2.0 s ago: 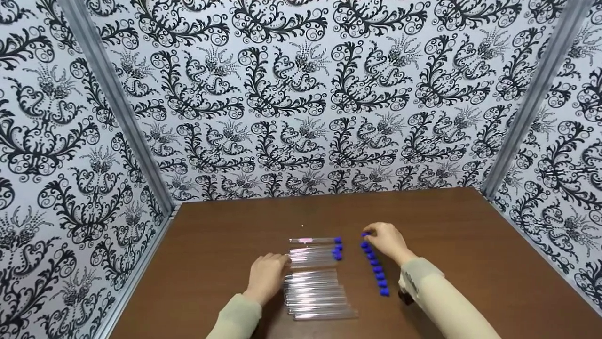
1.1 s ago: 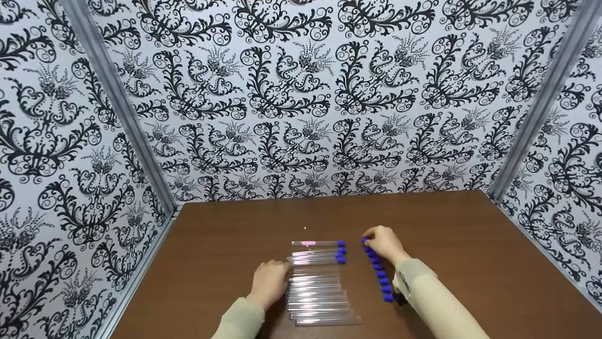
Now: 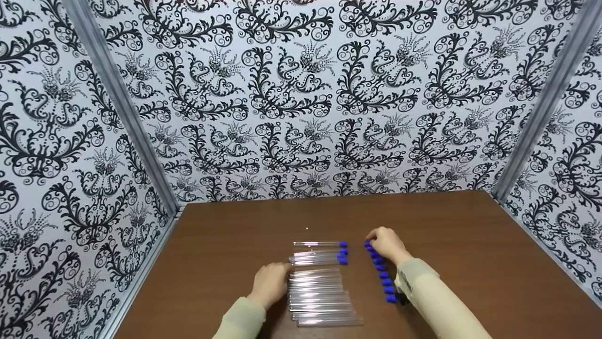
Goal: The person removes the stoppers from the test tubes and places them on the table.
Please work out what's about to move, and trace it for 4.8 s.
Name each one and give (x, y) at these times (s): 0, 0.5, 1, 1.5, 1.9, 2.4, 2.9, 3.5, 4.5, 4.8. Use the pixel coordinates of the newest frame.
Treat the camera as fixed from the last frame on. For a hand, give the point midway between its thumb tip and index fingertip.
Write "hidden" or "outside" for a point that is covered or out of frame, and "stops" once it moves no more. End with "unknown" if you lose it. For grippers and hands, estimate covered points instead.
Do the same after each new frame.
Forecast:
blue stopper: (343, 262) (343, 262) (342, 262) (343, 262) (345, 256) (345, 249) (346, 253) (344, 255) (346, 258) (347, 259)
clear test tube: (318, 263) (318, 263) (316, 264) (316, 265) (315, 260) (315, 250) (316, 252) (315, 254) stops
left hand: (290, 277) (289, 271) (295, 270) (295, 269) (294, 264) (293, 252) (293, 256) (298, 259) (302, 261) (304, 261)
right hand: (371, 244) (357, 250) (346, 264) (347, 266) (347, 259) (346, 252) (347, 256) (344, 259) (349, 263) (352, 264)

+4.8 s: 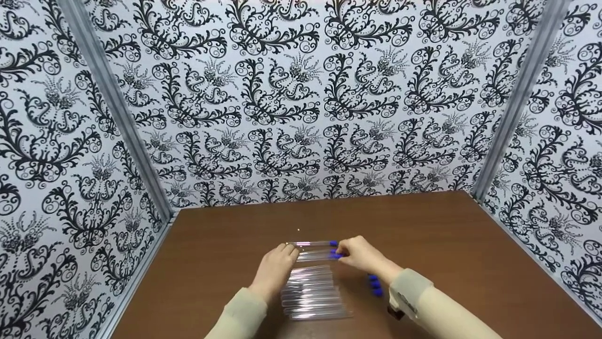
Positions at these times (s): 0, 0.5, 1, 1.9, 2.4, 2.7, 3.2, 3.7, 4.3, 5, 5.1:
blue stopper: (337, 256) (336, 253) (336, 252) (337, 251) (343, 244) (352, 235) (357, 234) (357, 236) stops
left hand: (295, 258) (292, 259) (292, 262) (291, 261) (288, 257) (290, 257) (284, 262) (290, 265) (289, 269) stops
right hand: (342, 260) (338, 258) (340, 257) (338, 256) (343, 248) (352, 237) (360, 237) stops

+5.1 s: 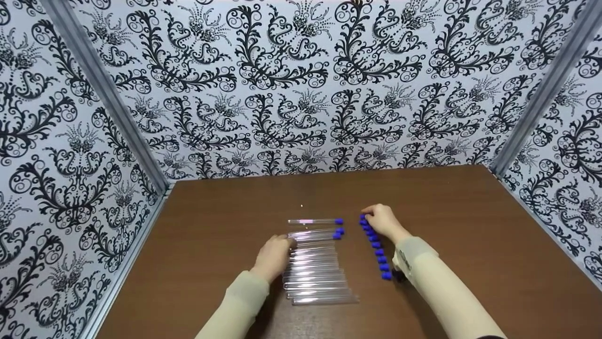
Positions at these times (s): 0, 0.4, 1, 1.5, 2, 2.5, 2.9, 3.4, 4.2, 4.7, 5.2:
blue stopper: (337, 236) (337, 236) (337, 236) (337, 236) (337, 236) (336, 237) (340, 235) (340, 229) (349, 232) (350, 238) (348, 238)
left hand: (291, 251) (293, 251) (293, 251) (289, 249) (286, 244) (288, 245) (289, 242) (289, 234) (298, 240) stops
right hand: (366, 216) (365, 216) (366, 218) (361, 219) (346, 237) (341, 241) (342, 238) (341, 233) (351, 236) (352, 242) (351, 244)

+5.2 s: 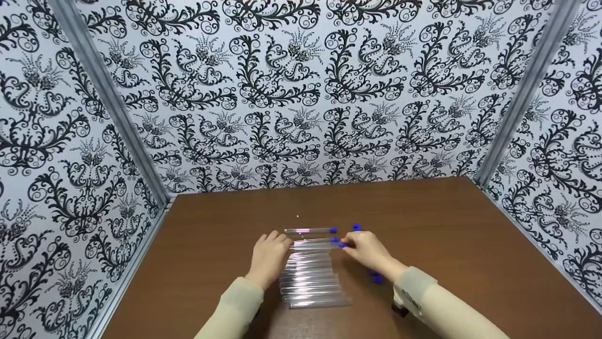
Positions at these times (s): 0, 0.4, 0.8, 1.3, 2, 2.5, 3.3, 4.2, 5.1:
blue stopper: (341, 245) (340, 243) (340, 241) (340, 240) (341, 234) (356, 218) (357, 217) (356, 220) (355, 222)
right hand: (344, 249) (344, 248) (343, 246) (343, 245) (345, 237) (358, 221) stops

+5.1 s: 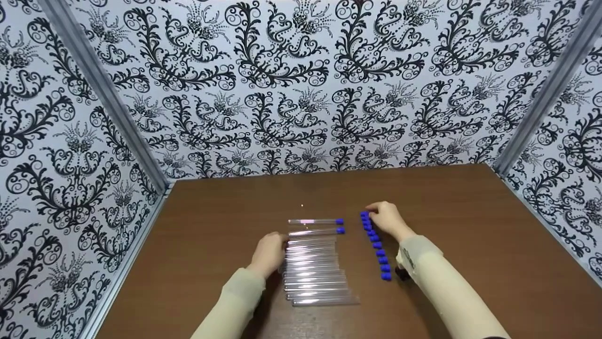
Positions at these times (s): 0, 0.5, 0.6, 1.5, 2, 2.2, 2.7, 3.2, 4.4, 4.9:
right hand: (370, 213) (358, 222) (352, 228) (346, 238) (345, 234) stops

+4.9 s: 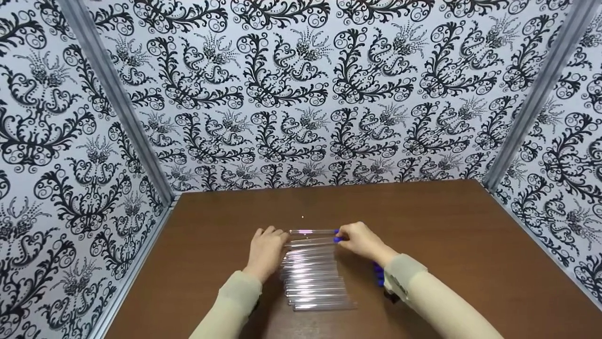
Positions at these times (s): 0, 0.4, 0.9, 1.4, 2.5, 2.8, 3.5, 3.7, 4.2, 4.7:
blue stopper: (338, 239) (338, 237) (339, 237) (342, 236) (354, 226) (361, 219) stops
right hand: (340, 243) (340, 242) (342, 241) (344, 240) (355, 229) (362, 223) (364, 219) stops

